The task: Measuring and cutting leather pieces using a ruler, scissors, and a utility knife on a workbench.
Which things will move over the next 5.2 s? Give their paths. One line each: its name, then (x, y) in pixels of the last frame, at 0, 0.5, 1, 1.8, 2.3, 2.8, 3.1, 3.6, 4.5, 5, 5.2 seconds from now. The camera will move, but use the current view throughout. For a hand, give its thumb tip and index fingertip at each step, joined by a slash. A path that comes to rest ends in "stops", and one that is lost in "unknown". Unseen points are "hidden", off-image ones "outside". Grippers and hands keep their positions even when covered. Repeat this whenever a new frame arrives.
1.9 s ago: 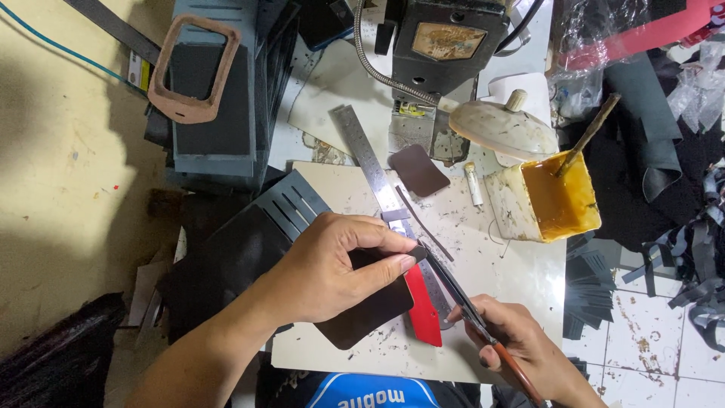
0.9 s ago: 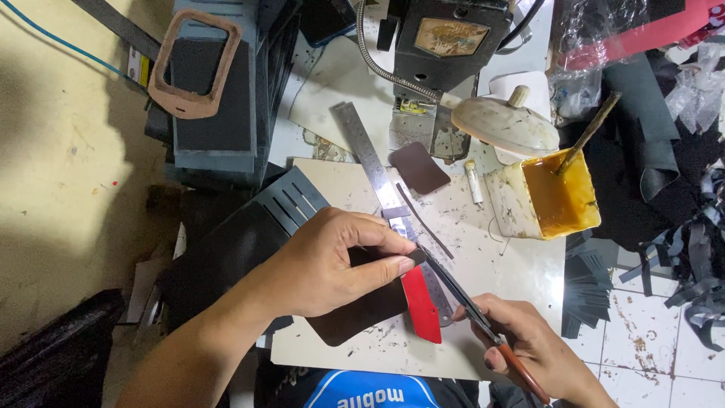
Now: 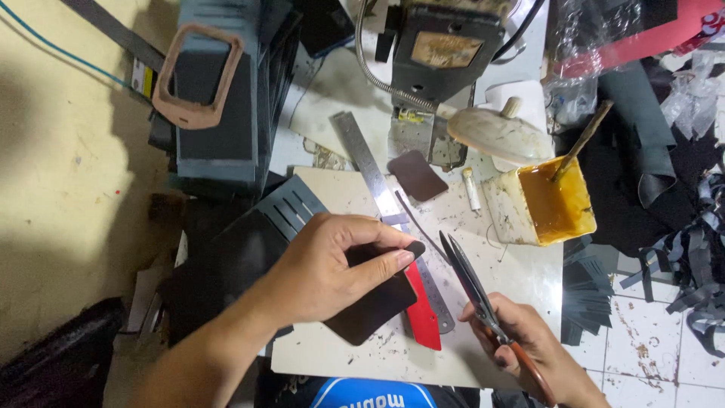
orange-handled scissors: (494, 322) (479, 324) (476, 325) (477, 317) (481, 307) (476, 306) (465, 305) (460, 315) (460, 308) (460, 310) (469, 317)
dark leather piece with small tab: (372, 297) (396, 294) (397, 299) (385, 298) (378, 257) (375, 256) (380, 280) (383, 288) (392, 274) (392, 277) (387, 279)
left hand: (409, 260)/(415, 244) (421, 261)/(427, 242) (422, 265)/(426, 245) (410, 256)/(416, 236) (386, 218)/(384, 179) (386, 222)/(380, 203) (404, 242)/(405, 229) (411, 247)/(415, 234) (421, 234)/(425, 226) (421, 239)/(424, 227) (421, 241)/(427, 230)
right hand: (498, 356)/(463, 323) (484, 352)/(451, 326) (478, 352)/(450, 325) (481, 346)/(453, 322) (494, 332)/(455, 312) (483, 328)/(448, 312) (474, 332)/(439, 313) (462, 341)/(435, 317) (462, 329)/(434, 313) (459, 333)/(440, 319) (468, 297)/(446, 315)

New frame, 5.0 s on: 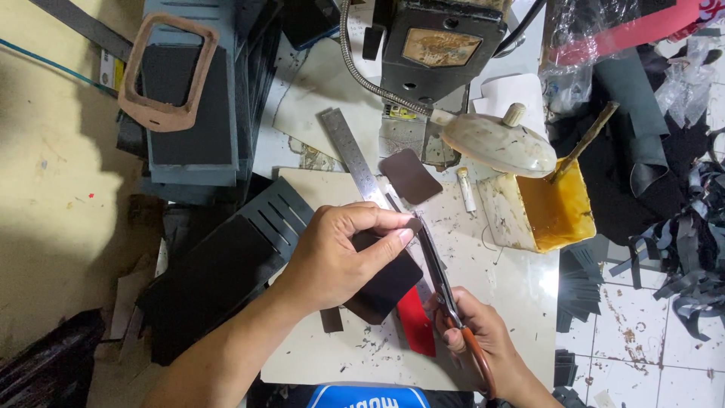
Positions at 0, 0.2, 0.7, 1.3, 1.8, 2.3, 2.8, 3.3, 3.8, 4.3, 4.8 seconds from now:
orange-handled scissors: (449, 305) (458, 309) (457, 310) (459, 311) (464, 312) stops
dark leather piece with small tab: (378, 277) (374, 279) (371, 280) (369, 281) (361, 283) (359, 282) (353, 284) stops
left hand: (408, 237)/(412, 224) (408, 239)/(415, 226) (407, 239)/(413, 228) (407, 244)/(414, 229) (405, 246)/(412, 233) (403, 247)/(410, 235) (401, 252)/(409, 242) (398, 253)/(406, 245) stops
right hand: (448, 330)/(429, 314) (457, 289)/(434, 307) (457, 332)/(434, 317) (460, 331)/(442, 324) (465, 334)/(443, 320) (464, 336)/(442, 323) (474, 343)/(450, 325) (462, 336)/(450, 322) stops

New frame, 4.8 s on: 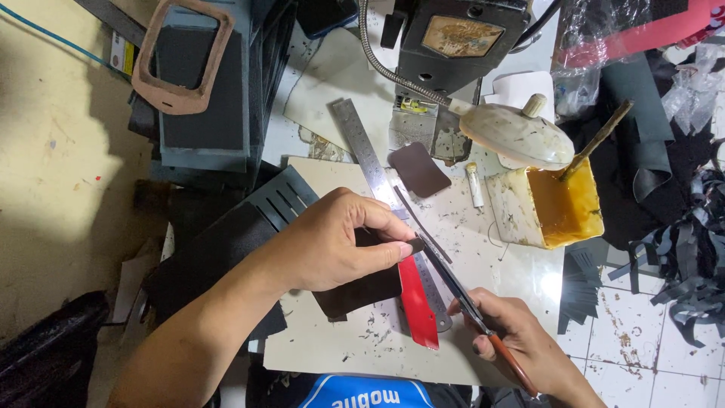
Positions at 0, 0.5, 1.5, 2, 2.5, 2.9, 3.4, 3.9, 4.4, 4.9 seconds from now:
orange-handled scissors: (473, 311) (473, 313) (471, 312) (463, 309) (461, 307) (470, 298) (463, 300) (477, 311) stops
dark leather piece with small tab: (359, 278) (359, 280) (367, 280) (378, 278) (379, 276) (389, 259) (393, 259) (374, 278) (368, 283) (369, 283)
left hand: (408, 249)/(415, 246) (409, 251)/(416, 246) (415, 248)/(424, 240) (420, 245)/(424, 233) (417, 241)/(424, 228) (405, 227)/(413, 191) (410, 232)/(409, 214) (414, 252)/(420, 236) (411, 255)/(418, 245) (411, 256)/(418, 248)
right hand: (467, 334)/(451, 318) (471, 338)/(450, 320) (478, 343)/(449, 321) (464, 333)/(440, 315) (461, 333)/(440, 312) (473, 322)/(445, 303) (465, 324)/(435, 302) (485, 343)/(452, 318) stops

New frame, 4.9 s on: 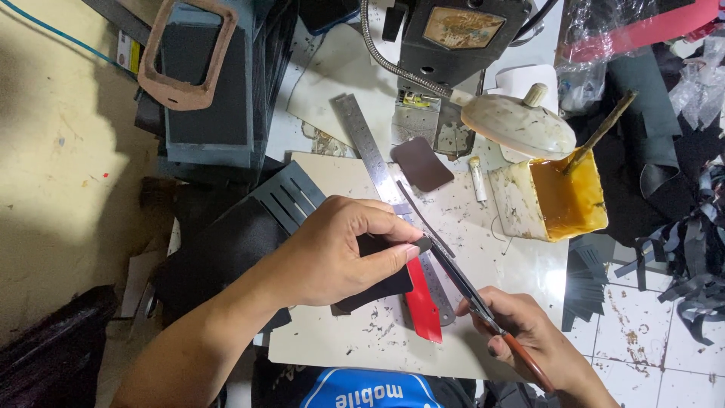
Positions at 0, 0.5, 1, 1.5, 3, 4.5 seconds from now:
orange-handled scissors: (483, 309) (477, 307) (485, 310) (485, 310) (484, 290) (473, 295)
dark leather piece with small tab: (373, 278) (371, 276) (365, 280) (364, 283) (406, 249) (411, 256)
left hand: (415, 251)/(422, 243) (416, 249)/(422, 241) (413, 253)/(417, 252) (410, 254)/(410, 260) (421, 219)/(421, 199) (430, 230)/(424, 215)
right hand: (489, 344)/(459, 320) (480, 338)/(459, 318) (492, 342)/(462, 318) (489, 340)/(461, 317) (493, 317)/(455, 297) (475, 322)/(449, 297)

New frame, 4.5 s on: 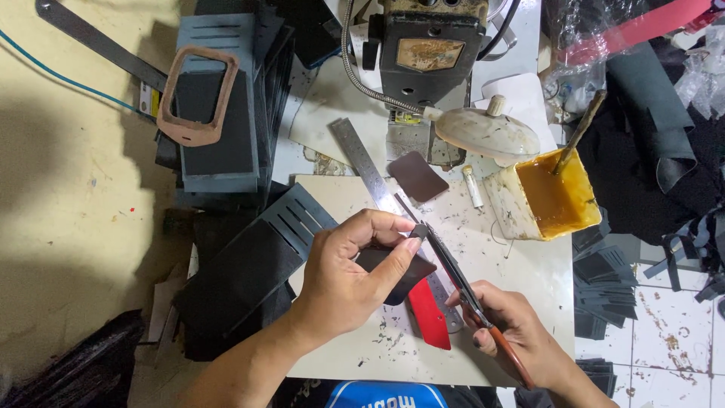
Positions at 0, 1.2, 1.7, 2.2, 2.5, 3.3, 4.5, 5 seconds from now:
orange-handled scissors: (473, 306) (474, 307) (473, 306) (474, 307) (474, 306) (472, 307) (449, 280) (465, 290)
dark leather piece with small tab: (399, 270) (398, 272) (396, 272) (395, 272) (395, 273) (393, 274) (395, 284) (388, 271)
left hand: (415, 245)/(408, 231) (414, 247)/(409, 233) (413, 247)/(408, 233) (413, 247)/(408, 233) (411, 247)/(405, 234) (411, 249)/(407, 233) (407, 254)/(409, 235) (394, 246)/(400, 228)
right hand: (474, 332)/(452, 309) (480, 334)/(450, 312) (474, 328)/(449, 314) (479, 331)/(450, 316) (482, 333)/(450, 315) (477, 332)/(448, 316) (445, 311)/(419, 265) (457, 321)/(463, 270)

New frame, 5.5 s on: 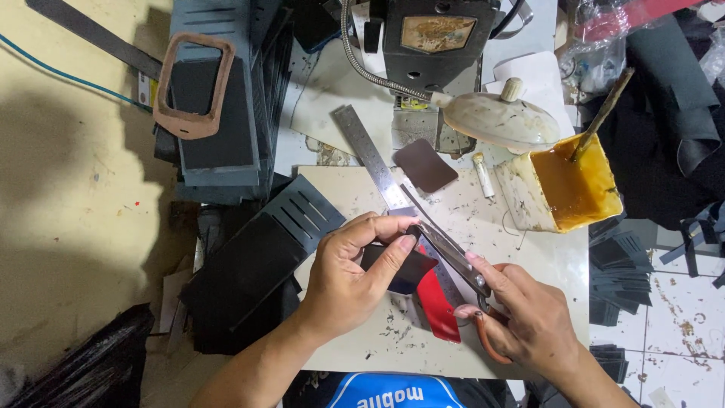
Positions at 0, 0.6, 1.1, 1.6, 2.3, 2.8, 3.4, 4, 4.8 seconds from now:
orange-handled scissors: (476, 282) (477, 284) (493, 283) (496, 301) (498, 314) (497, 318) (508, 316) stops
dark leather piece with small tab: (401, 265) (401, 269) (398, 268) (388, 277) (369, 281) (369, 283) (357, 281) (348, 274) (347, 271)
left hand: (409, 240)/(416, 225) (410, 243)/(416, 228) (406, 240)/(409, 223) (416, 248)/(424, 228) (416, 258)/(428, 251) (416, 261)/(425, 260) (408, 271)/(418, 269) (406, 273)/(405, 273) (399, 272)/(412, 274)
right hand: (471, 309)/(474, 260) (484, 310)/(474, 260) (479, 309)/(477, 264) (505, 323)/(463, 290) (490, 337)/(469, 307) (495, 343)/(468, 313) (510, 342)/(482, 317) stops

